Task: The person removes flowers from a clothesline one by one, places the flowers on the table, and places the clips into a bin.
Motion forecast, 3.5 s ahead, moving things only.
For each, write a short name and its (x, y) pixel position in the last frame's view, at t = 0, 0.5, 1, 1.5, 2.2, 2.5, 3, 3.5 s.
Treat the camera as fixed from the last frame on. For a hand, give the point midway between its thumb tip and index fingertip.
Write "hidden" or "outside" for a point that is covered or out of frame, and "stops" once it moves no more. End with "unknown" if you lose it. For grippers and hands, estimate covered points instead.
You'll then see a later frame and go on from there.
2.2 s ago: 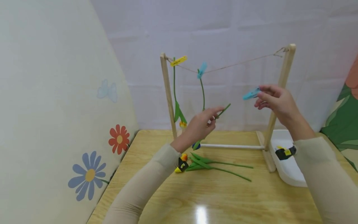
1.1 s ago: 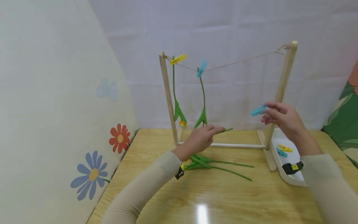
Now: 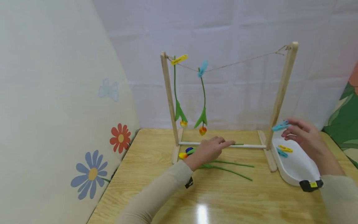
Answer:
blue tulip: (213, 146) (215, 148) (216, 150) (217, 156) stops
light blue clothespin: (280, 126) (293, 137) (300, 146) (299, 151) (294, 169) stops
left hand: (215, 144) (217, 148) (218, 150) (220, 151) (219, 147) (214, 139) (203, 124) (193, 114)
right hand: (273, 124) (286, 135) (292, 143) (287, 148) (285, 142) (277, 132) (263, 118) (254, 105)

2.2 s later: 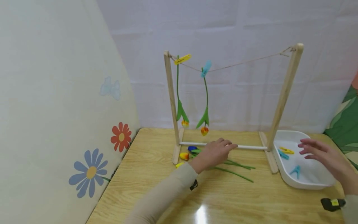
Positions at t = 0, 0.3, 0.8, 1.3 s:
left hand: (220, 148) (216, 140) (205, 124) (195, 115)
right hand: (287, 144) (279, 134) (266, 119) (257, 106)

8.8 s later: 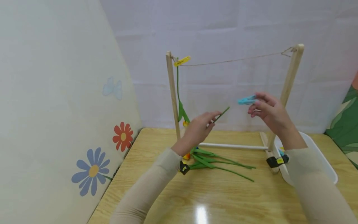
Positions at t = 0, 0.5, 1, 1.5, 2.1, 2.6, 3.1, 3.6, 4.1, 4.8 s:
red-orange tulip: (206, 129) (212, 137) (217, 144) (218, 147) (220, 153) (222, 156) (222, 158) (222, 161) stops
light blue clothespin: (247, 101) (263, 108) (272, 116) (279, 124) (288, 131) (296, 139) (301, 143) (306, 145) (293, 159) (293, 159)
left hand: (206, 118) (213, 131) (219, 141) (221, 147) (225, 154) (226, 158) (225, 162) (227, 165) (227, 165) (217, 156)
right hand: (241, 99) (256, 107) (265, 115) (274, 123) (282, 130) (289, 138) (294, 142) (298, 144) (302, 142) (295, 130)

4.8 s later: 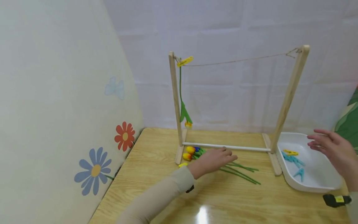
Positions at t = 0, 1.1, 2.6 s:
left hand: (219, 158) (198, 127) (178, 94)
right hand: (299, 133) (280, 107) (233, 73)

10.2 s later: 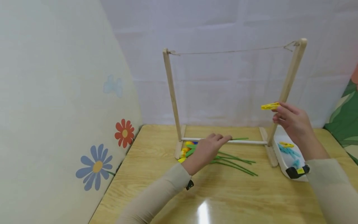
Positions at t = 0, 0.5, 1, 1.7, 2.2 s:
yellow-orange tulip: (216, 141) (218, 144) (220, 147) (220, 151) (221, 154)
yellow clothespin: (270, 106) (279, 111) (288, 116) (295, 124) (301, 130)
left hand: (212, 139) (214, 144) (218, 147) (220, 152) (220, 155)
right hand: (262, 105) (272, 110) (282, 115) (289, 123) (294, 130)

